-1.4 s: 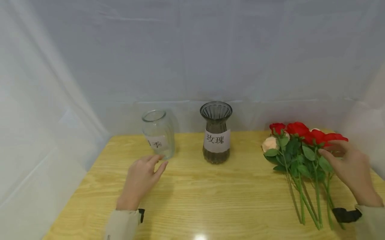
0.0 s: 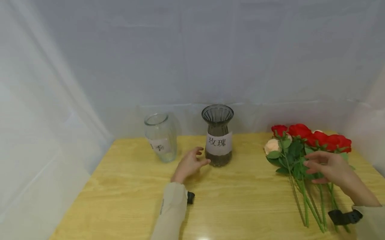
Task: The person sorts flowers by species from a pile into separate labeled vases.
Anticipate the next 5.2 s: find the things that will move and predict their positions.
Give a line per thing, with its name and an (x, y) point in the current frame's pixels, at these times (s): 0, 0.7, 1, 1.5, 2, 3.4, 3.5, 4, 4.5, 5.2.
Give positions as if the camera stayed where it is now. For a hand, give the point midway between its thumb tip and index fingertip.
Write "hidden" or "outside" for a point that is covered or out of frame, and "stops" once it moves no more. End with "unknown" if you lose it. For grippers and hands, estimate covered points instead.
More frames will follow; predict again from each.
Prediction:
small red rosebud with stem: (287, 164) (287, 164) (287, 164) (287, 164) (287, 163) (283, 166) (283, 166) (289, 159) (292, 150) (290, 138)
right hand: (295, 158) (293, 161) (289, 165) (287, 170) (282, 173) (276, 174) (276, 174) (279, 169) (278, 161) (279, 145)

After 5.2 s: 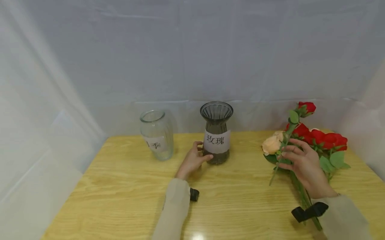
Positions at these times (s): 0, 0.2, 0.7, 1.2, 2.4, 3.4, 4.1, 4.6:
small red rosebud with stem: (289, 137) (290, 136) (294, 129) (298, 123) (294, 112) (292, 103) (279, 100) (280, 92)
right hand: (278, 144) (278, 142) (280, 136) (279, 130) (274, 115) (266, 107) (252, 107) (246, 104)

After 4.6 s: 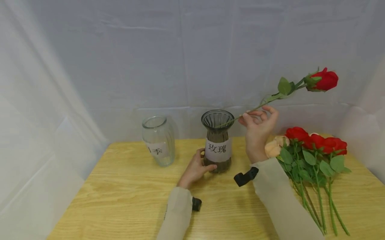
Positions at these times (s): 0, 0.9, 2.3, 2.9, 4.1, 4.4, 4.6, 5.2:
small red rosebud with stem: (279, 97) (238, 107) (225, 119) stops
right hand: (245, 109) (230, 115) (261, 137) (274, 144) (293, 160) (297, 165) (298, 169) (294, 176)

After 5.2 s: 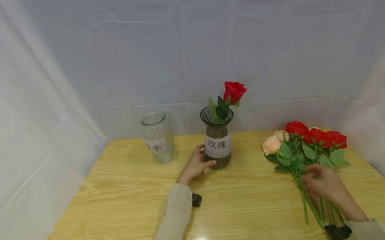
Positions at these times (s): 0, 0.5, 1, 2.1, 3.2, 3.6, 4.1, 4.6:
large open red rose with stem: (299, 163) (299, 163) (298, 163) (296, 161) (305, 144) (309, 141) (308, 137) (314, 129)
right hand: (294, 171) (291, 177) (291, 179) (290, 177) (291, 162) (293, 159) (292, 151) (291, 143)

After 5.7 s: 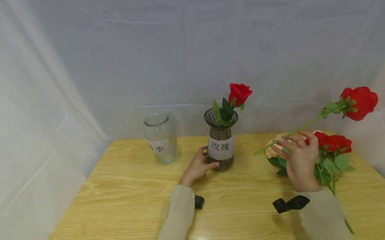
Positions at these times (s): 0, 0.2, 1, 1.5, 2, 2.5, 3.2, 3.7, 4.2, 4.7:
large open red rose with stem: (316, 119) (313, 118) (308, 113) (305, 102) (305, 93) (299, 89) (292, 81) (291, 94) (275, 87) (249, 94)
right hand: (283, 132) (280, 131) (276, 125) (269, 113) (261, 107) (252, 106) (250, 102) (244, 108) (239, 106) (235, 113)

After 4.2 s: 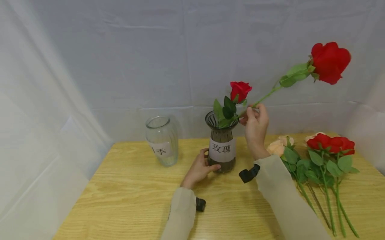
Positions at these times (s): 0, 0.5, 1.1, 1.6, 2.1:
large open red rose with stem: (277, 89) (251, 96) (251, 97) (253, 98) (243, 103)
right hand: (241, 108) (237, 115) (237, 115) (238, 110) (233, 114)

